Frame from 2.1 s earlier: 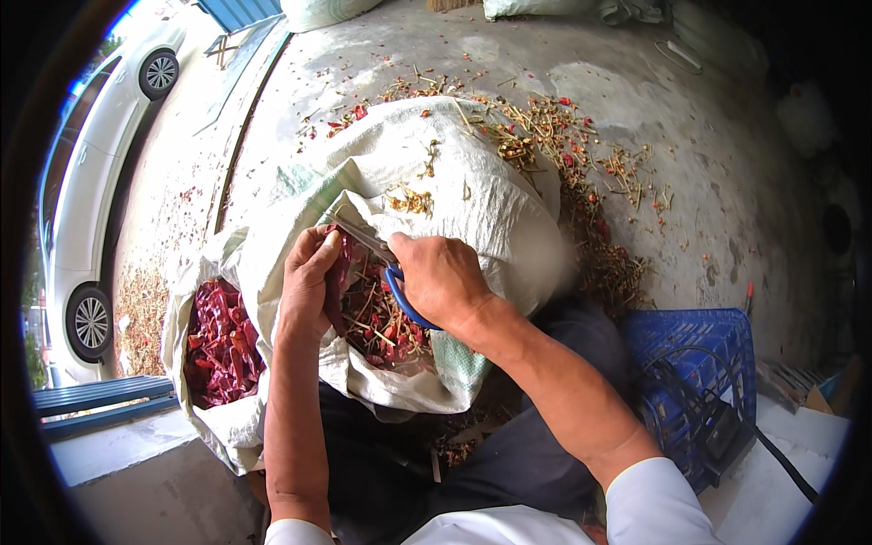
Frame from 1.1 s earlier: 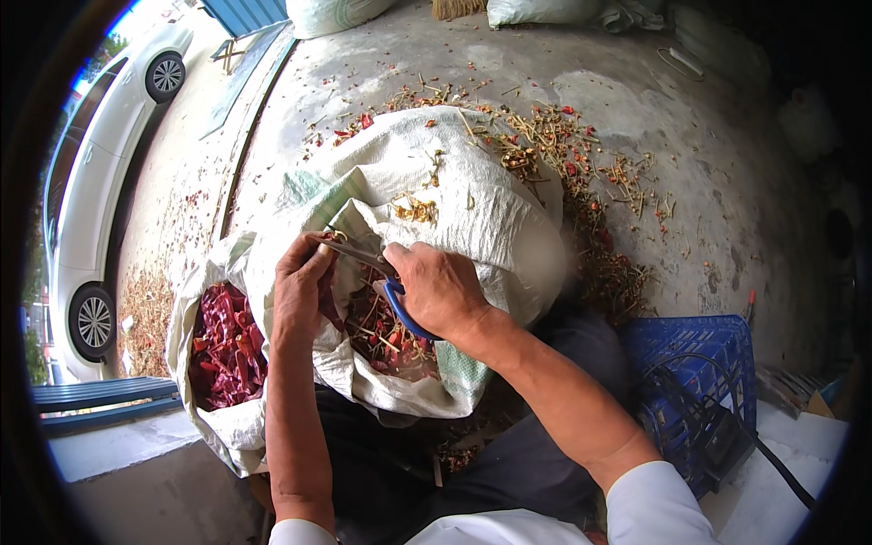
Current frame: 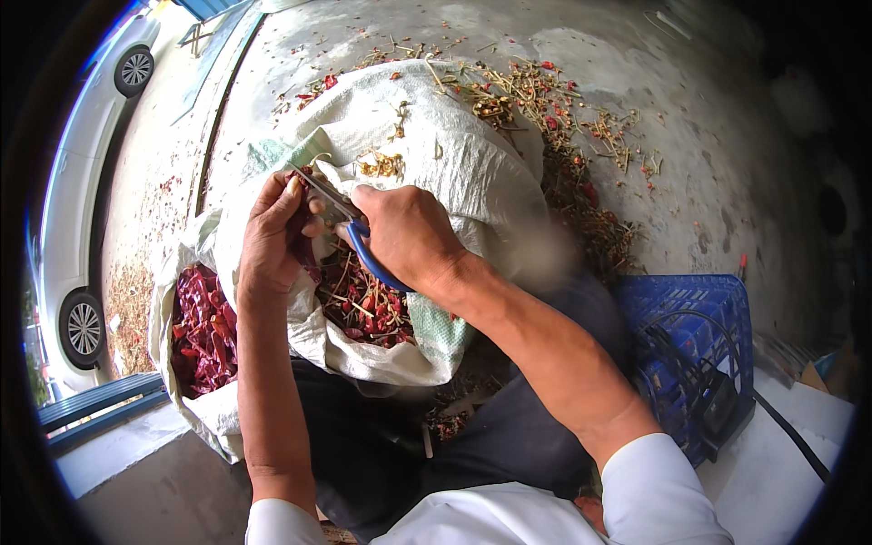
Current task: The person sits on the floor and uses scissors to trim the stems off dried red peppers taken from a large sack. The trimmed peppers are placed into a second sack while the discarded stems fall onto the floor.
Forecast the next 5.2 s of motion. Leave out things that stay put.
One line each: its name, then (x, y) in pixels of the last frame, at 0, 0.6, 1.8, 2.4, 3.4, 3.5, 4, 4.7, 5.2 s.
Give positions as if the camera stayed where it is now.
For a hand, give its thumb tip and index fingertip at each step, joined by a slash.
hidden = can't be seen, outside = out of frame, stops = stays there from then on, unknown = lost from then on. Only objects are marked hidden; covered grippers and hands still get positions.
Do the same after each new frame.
blue-handled scissors: (354, 223) (423, 132) (403, 161) (358, 208) (447, 142) (447, 142) (433, 152) (421, 140) (428, 138)
long dried red pepper: (301, 229) hidden (286, 232) (273, 212) (188, 296) hidden hidden hidden hidden
left hand: (294, 179)/(302, 181) (346, 241)/(347, 231) (299, 202)/(301, 203) (274, 187)/(281, 176) (208, 282)/(181, 271) (294, 263)/(275, 251) (406, 271)/(406, 238) (317, 237)/(319, 223) (368, 283)/(368, 257)
right hand: (361, 218)/(372, 215) (376, 129)/(398, 147) (368, 170)/(388, 180) (333, 236)/(371, 218) (425, 113)/(419, 140) (427, 113)/(420, 138) (412, 114)/(405, 140) (377, 136)/(389, 165) (396, 151)/(433, 152)

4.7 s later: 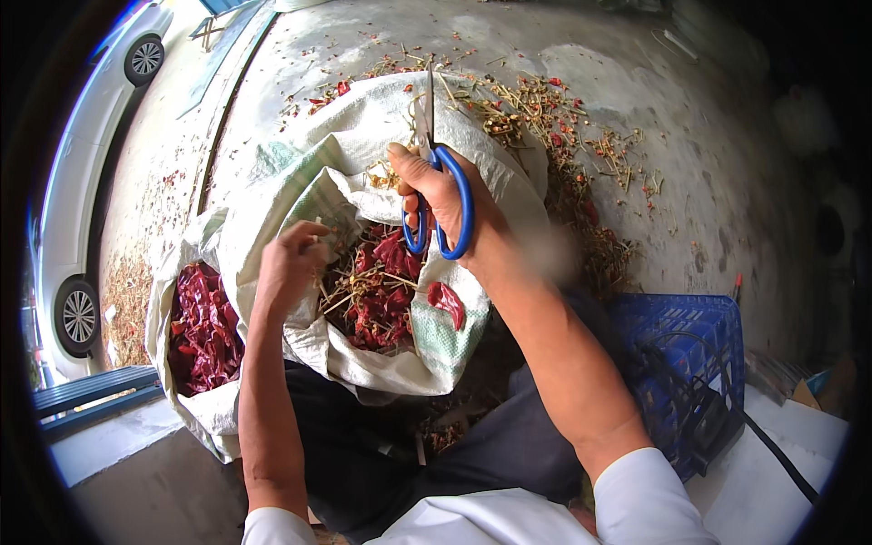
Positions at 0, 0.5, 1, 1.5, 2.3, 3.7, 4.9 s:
blue-handled scissors: (432, 157) (438, 153) (445, 230) (433, 276) (424, 191) (413, 160) (432, 246)
large white woven sack with green stripe: (388, 229) (388, 229) (392, 222) (408, 225) (411, 228) (411, 228) (399, 236)
small handful of dried peppers and stems: hidden hidden (343, 281) (338, 164) (360, 166) stops
large handful of dried peppers and stems: hidden hidden hidden hidden hidden (368, 277) (365, 298)
left hand: (321, 245)/(324, 231) (369, 292)/(369, 266) (338, 302)/(342, 274) (317, 150)/(326, 150) (385, 258)/(365, 233) (370, 305)/(367, 272) (346, 334)/(342, 276)
right hand: (390, 150)/(399, 179) (406, 165)/(441, 168) (432, 224)/(426, 222) (423, 278)/(425, 281) (441, 186)/(439, 181) (430, 168)/(432, 148) (421, 243)/(421, 247)

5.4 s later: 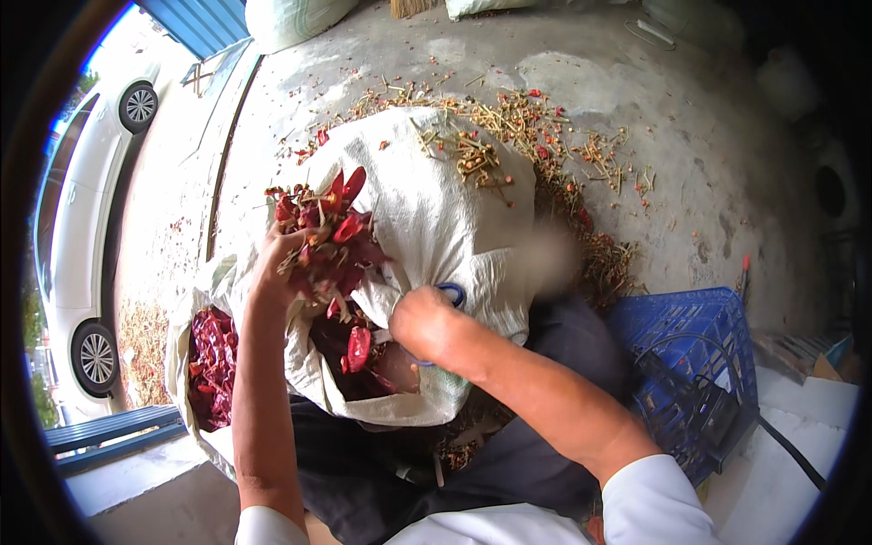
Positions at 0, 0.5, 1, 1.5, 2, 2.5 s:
blue-handled scissors: (433, 313) (447, 312) (394, 236) (414, 264) (399, 252) (374, 268)
large white woven sack with green stripe: (406, 262) (380, 257) (400, 262) (392, 263) (386, 260) (386, 260)
large handful of dried peppers and stems: (327, 234) (344, 226) stops
dried red pepper: hidden hidden hidden hidden (300, 266) (321, 256)
left hand: (314, 232)/(311, 216) (320, 240)/(317, 227) (307, 240)/(296, 229) (327, 329)/(328, 311) (308, 279)/(308, 272) (329, 260)/(336, 249)
right hand: (415, 336)/(419, 333) (436, 321)/(437, 325) (412, 233)/(416, 231) (439, 261)/(440, 261) (414, 253)/(418, 245) (370, 286)/(391, 263)

